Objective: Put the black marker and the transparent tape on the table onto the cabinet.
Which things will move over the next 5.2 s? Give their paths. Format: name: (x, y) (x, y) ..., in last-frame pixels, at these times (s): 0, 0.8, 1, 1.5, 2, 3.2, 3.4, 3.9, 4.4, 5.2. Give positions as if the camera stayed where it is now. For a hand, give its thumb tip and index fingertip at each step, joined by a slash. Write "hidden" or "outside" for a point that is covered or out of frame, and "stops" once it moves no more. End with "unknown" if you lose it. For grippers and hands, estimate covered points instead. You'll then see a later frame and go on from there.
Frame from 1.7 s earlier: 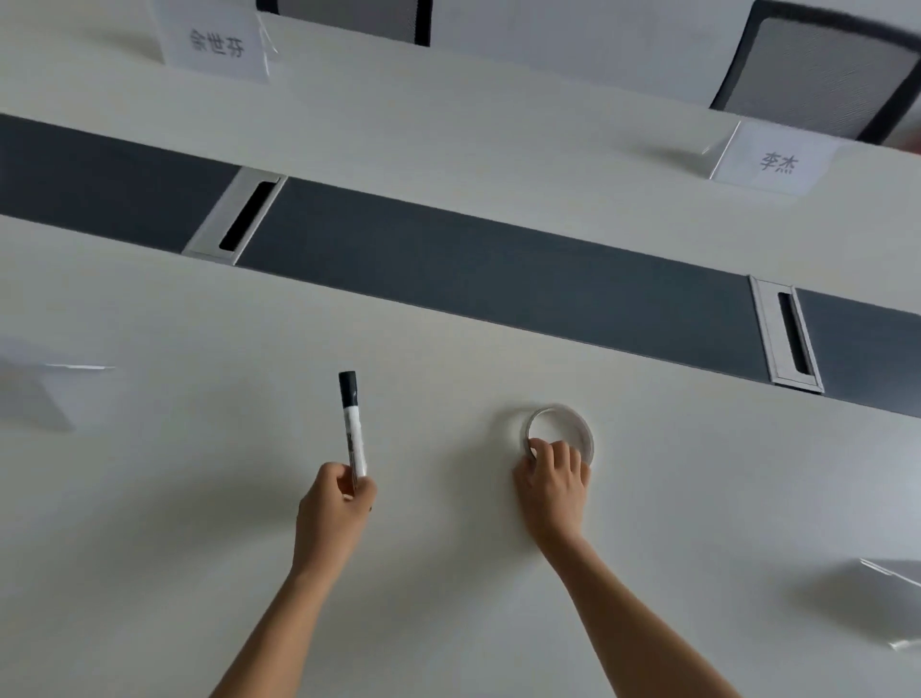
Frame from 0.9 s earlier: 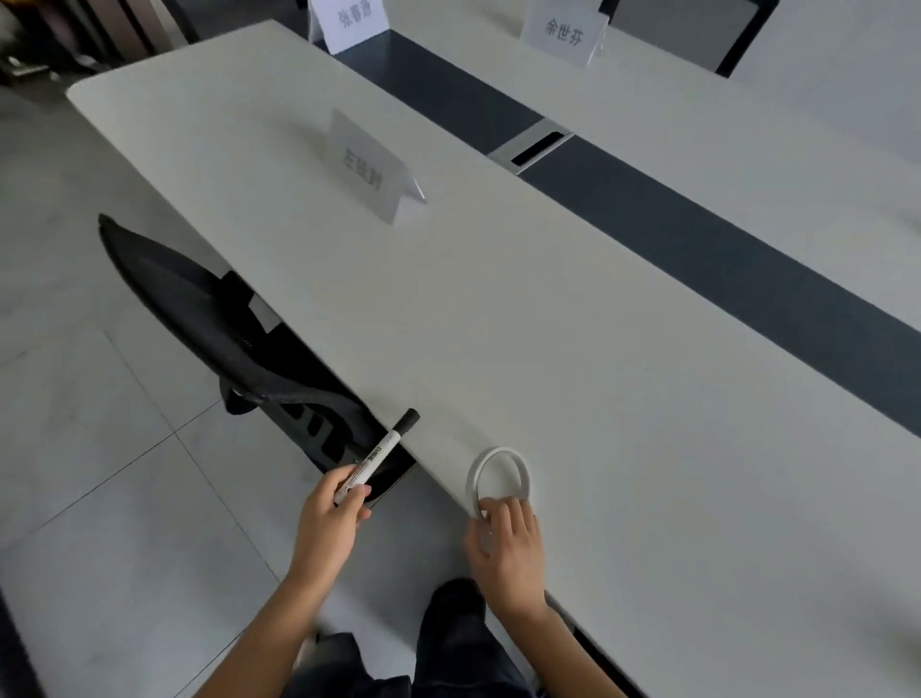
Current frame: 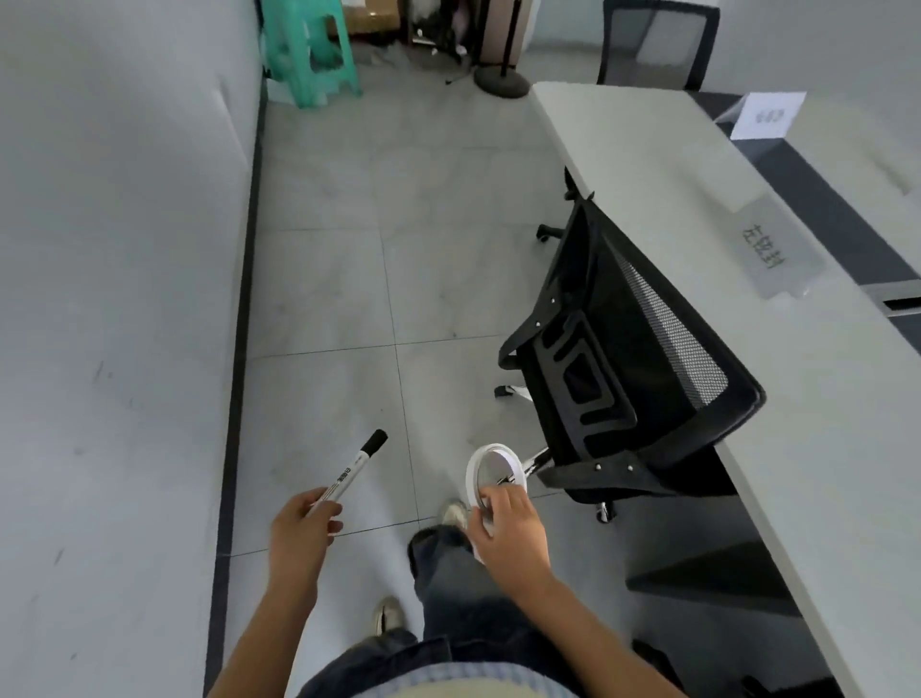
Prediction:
black-capped white marker: (347, 475) (318, 253) (285, 215) (227, 98) (262, 21) outside outside outside outside outside
roll of transparent tape: (497, 481) (427, 254) (392, 221) (349, 110) (356, 24) outside outside outside outside outside
left hand: (333, 506)/(337, 491) (312, 268)/(314, 263) (281, 228)/(283, 227) (227, 109)/(234, 111) (261, 37)/(262, 34) outside outside outside outside outside
right hand: (474, 511)/(478, 506) (416, 271)/(417, 269) (385, 238)/(384, 237) (336, 122)/(337, 120) (345, 30)/(348, 30) outside outside outside outside outside

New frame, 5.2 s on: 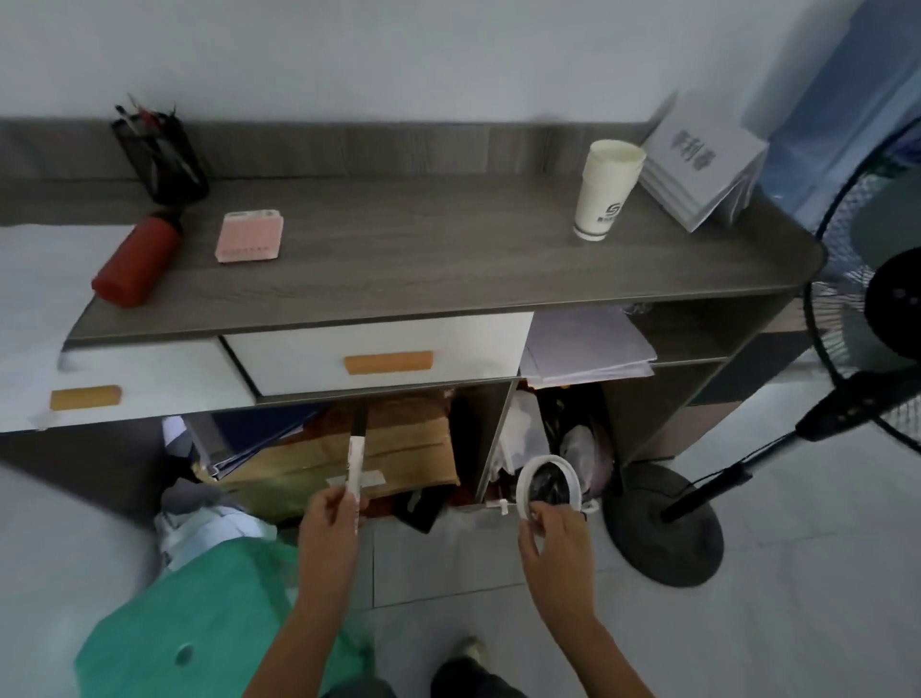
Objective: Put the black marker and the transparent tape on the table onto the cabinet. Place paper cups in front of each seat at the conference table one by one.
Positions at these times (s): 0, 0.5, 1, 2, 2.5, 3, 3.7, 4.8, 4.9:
black-capped white marker: (355, 461) (337, 279) (326, 198) (321, 207) (312, 210) (312, 210) hidden hidden hidden
roll of transparent tape: (548, 494) (554, 302) (433, 172) (391, 193) (390, 194) (390, 194) hidden hidden hidden
left hand: (350, 490)/(356, 485) (328, 302)/(337, 294) (311, 206)/(311, 212) (326, 245)/(314, 232) (374, 222)/(371, 225) (448, 336)/(455, 335) outside outside outside
right hand: (524, 538)/(528, 520) (524, 325)/(528, 321) (421, 197)/(421, 190) (398, 208)/(390, 207) (502, 268)/(523, 245) (570, 453)/(582, 445) outside outside outside

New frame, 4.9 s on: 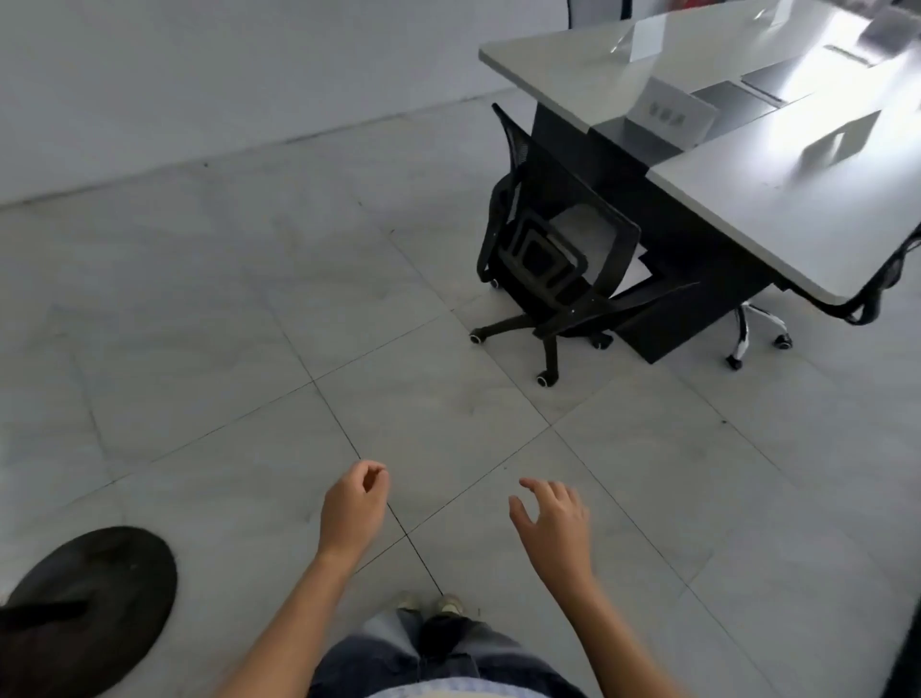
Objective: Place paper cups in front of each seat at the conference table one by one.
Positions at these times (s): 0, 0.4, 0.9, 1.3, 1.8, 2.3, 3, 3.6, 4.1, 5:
stack of white paper cups: hidden hidden hidden hidden hidden outside (329, 518) (547, 379) (633, 297) (768, 249)
white paper cup: hidden hidden hidden hidden hidden hidden hidden (581, 367) (675, 290) (815, 282)
left hand: (382, 469)/(394, 480) (78, 658)/(81, 643) unknown
right hand: (513, 492)/(522, 474) (283, 557)/(289, 524) unknown

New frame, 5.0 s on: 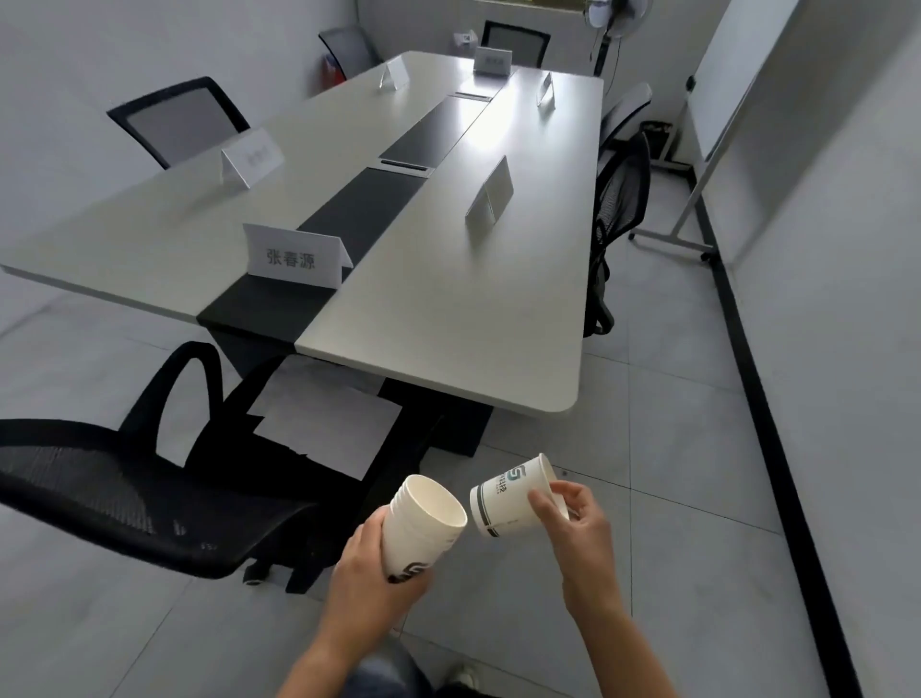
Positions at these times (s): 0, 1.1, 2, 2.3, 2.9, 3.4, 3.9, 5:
stack of white paper cups: (420, 528) (237, 358) (257, 344) (345, 333) (499, 372) (699, 422) (759, 414) (794, 259)
white paper cup: (515, 496) (393, 314) (368, 297) stops
left hand: (433, 574)/(399, 503) (276, 376)/(231, 358) (292, 363)/(249, 343) (362, 360)/(323, 328) (490, 401)/(490, 359) (675, 457)/(676, 406) (736, 448)/(753, 393) (774, 292)/(794, 247)
right hand: (526, 491)/(540, 485) (372, 318)/(386, 289) (353, 302)/(363, 271) (333, 312)/(340, 297) (496, 344)/(508, 349) (733, 405)/(731, 390) (781, 408)/(789, 381) (805, 264)/(808, 241)

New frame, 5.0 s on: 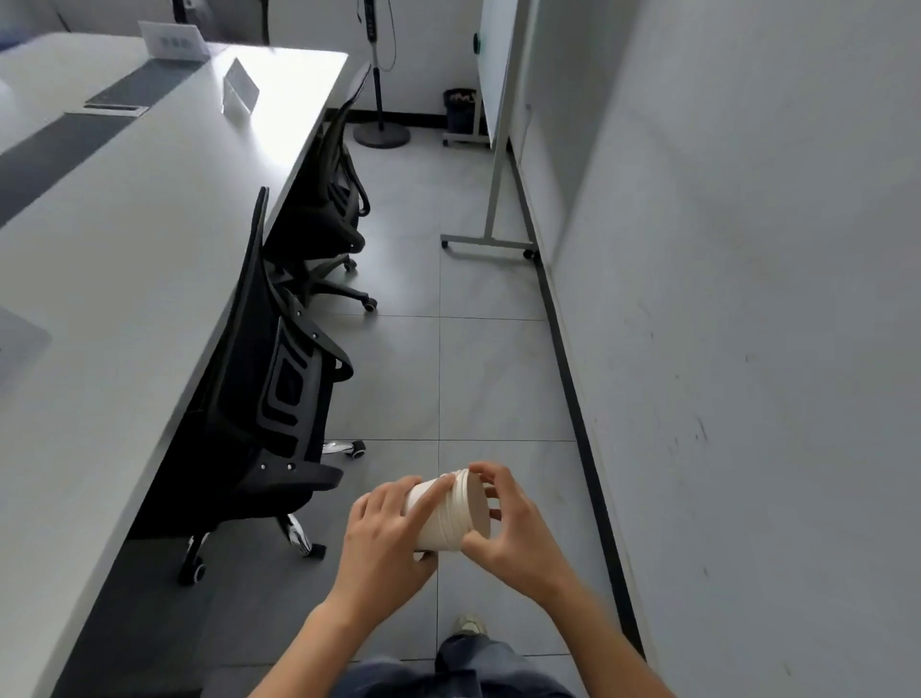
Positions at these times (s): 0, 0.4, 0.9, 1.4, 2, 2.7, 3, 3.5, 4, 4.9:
stack of white paper cups: (445, 511) (430, 491) (376, 444) (79, 403) outside (177, 263) (351, 203) (409, 202) (417, 133) (426, 79)
left hand: (432, 569)/(447, 475) (431, 548)/(430, 451) (380, 489)/(363, 406) (110, 431)/(27, 393) (61, 567)/outside (208, 288)/(133, 237) (359, 226)/(335, 179) (410, 225)/(405, 181) (414, 151)/(415, 116) (431, 88)/(422, 68)
right hand: (457, 535)/(464, 467) (456, 505)/(435, 447) (401, 454)/(369, 393) (157, 333)/(120, 273) (114, 322)/(84, 293) (176, 234)/(134, 209) (346, 189)/(329, 175) (410, 195)/(400, 182) (417, 114)/(414, 102) (432, 62)/(425, 45)

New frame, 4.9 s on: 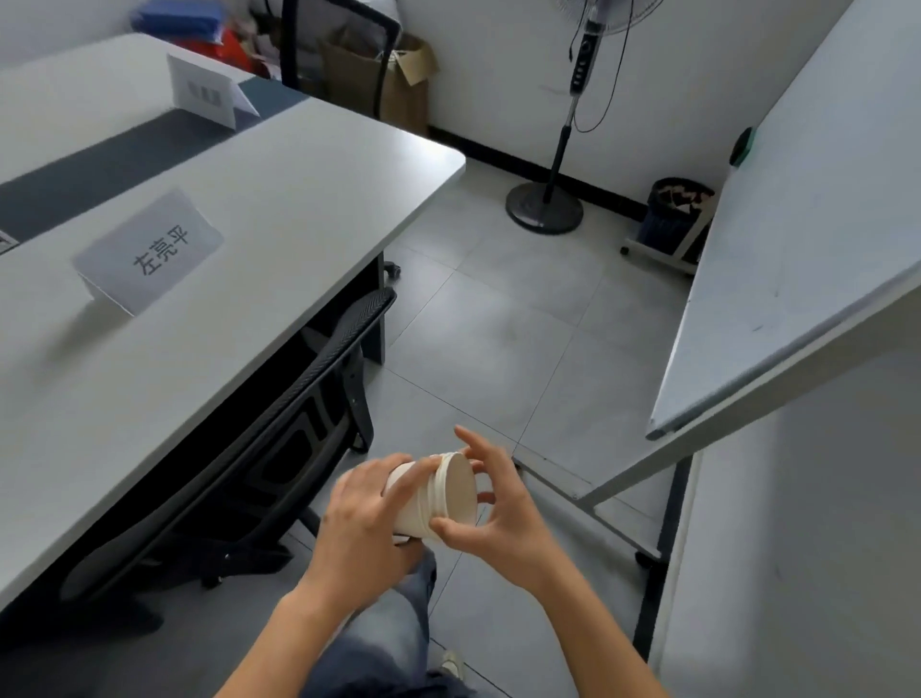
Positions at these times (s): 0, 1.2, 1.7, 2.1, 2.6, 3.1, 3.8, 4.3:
stack of white paper cups: (426, 498) (216, 249) (338, 173) (469, 125) (511, 80) (539, 64) (482, 29) outside
white paper cup: (455, 491) (297, 239) (292, 246) (292, 246) hidden hidden hidden hidden
white paper cup: hidden hidden hidden hidden hidden hidden (488, 20) outside
left hand: (424, 536)/(432, 457) (251, 259)/(165, 235) (363, 207)/(315, 139) (470, 150)/(465, 102) (511, 92)/(512, 66) (541, 72)/(539, 57) (488, 36)/(475, 18) (411, 8)/outside
right hand: (425, 525)/(450, 426) (292, 225)/(268, 195) (342, 132)/(318, 140) (470, 102)/(465, 102) (512, 65)/(512, 63) (543, 40)/(542, 46) (485, 16)/(483, 13) outside

